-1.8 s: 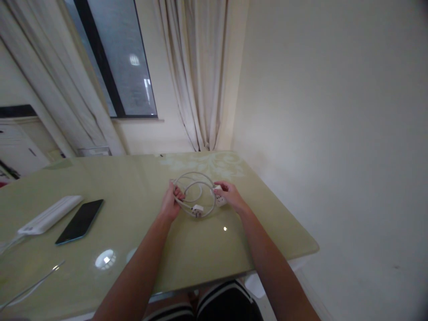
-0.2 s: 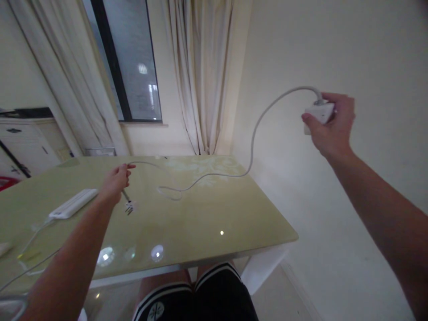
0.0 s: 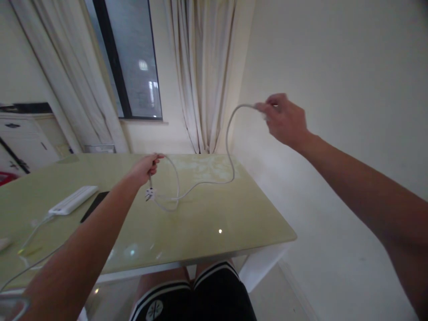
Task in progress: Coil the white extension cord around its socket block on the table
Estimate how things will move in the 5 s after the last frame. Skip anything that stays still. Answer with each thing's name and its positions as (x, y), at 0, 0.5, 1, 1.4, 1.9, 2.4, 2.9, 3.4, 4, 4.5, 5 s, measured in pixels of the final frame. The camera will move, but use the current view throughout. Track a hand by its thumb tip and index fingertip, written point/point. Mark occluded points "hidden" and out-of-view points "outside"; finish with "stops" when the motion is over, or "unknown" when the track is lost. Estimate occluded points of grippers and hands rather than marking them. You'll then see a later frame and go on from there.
white extension cord with socket block: (271, 111) (251, 123) (228, 194) (218, 199) (214, 189) (194, 195) (196, 201) (193, 205) (191, 211) (197, 222) (195, 213)
left hand: (159, 154)/(163, 158) (152, 149)/(152, 146) (170, 188)/(167, 184) (173, 186)/(171, 183) (173, 187)/(171, 188) (192, 188)/(190, 186) (192, 189)/(188, 193) (191, 190)/(189, 188) (188, 191)/(185, 200) (192, 193)/(191, 204) unknown
right hand: (270, 113)/(271, 114) (252, 129)/(248, 124) (222, 192)/(222, 189) (211, 194)/(212, 191) (212, 179)/(212, 181) (192, 189)/(185, 188) (196, 187)/(194, 195) (194, 189)/(195, 184) (194, 190)/(194, 185) (197, 190)/(194, 186) (196, 188)/(193, 184)

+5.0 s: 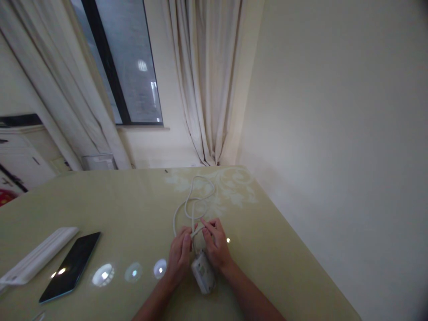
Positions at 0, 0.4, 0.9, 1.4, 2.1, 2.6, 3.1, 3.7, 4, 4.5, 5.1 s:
white extension cord with socket block: (203, 274) (202, 276) (205, 277) (206, 273) (216, 263) (295, 223) (259, 214) (206, 228) (204, 229) (200, 233) (163, 249)
right hand: (203, 230)/(198, 221) (188, 259)/(188, 227) (187, 261)/(184, 243) (188, 250)/(188, 246) (198, 259)/(202, 259) (282, 221)/(285, 227) unknown

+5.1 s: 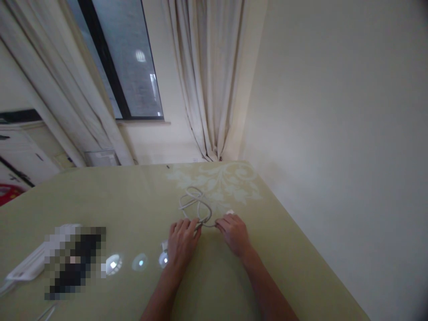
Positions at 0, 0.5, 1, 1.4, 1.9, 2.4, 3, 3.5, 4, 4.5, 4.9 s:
white extension cord with socket block: (167, 245) (172, 242) (174, 242) (173, 235) (176, 216) (172, 223) (173, 225) (176, 231) (183, 229) (184, 223) (192, 207)
left hand: (198, 226)/(198, 221) (201, 230)/(204, 230) (200, 233)/(206, 231) (196, 235)/(202, 230) (193, 231)/(197, 231) (191, 226)/(194, 222) (198, 232)/(206, 227) (204, 236)/(209, 232) (203, 239)/(212, 236) (192, 228)/(190, 236) (198, 228)/(193, 227)
right hand: (217, 225)/(214, 226) (218, 220)/(221, 206) (219, 222)/(210, 210) (218, 228)/(205, 218) (219, 224)/(211, 225) (206, 225)/(209, 213) (211, 227)/(206, 219) (211, 232)/(205, 225) (210, 237)/(203, 233) (207, 232)/(206, 227) (203, 246)/(205, 224)

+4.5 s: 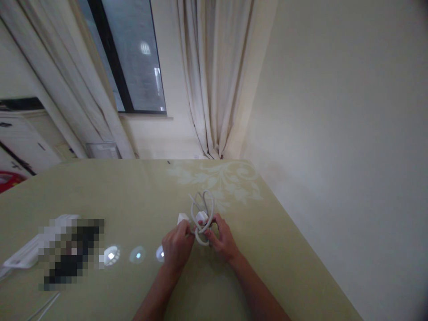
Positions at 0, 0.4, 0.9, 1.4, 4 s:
white extension cord with socket block: (183, 219) (192, 204) (192, 199) (198, 202) (213, 232)
left hand: (191, 225)/(188, 233) (196, 225)/(192, 224) (198, 222)/(196, 211) (202, 222)/(202, 213) (210, 230)/(210, 235)
right hand: (206, 231)/(205, 225) (201, 244)/(204, 222) (199, 241)/(204, 222) (208, 227)/(203, 221) (223, 232)/(216, 232)

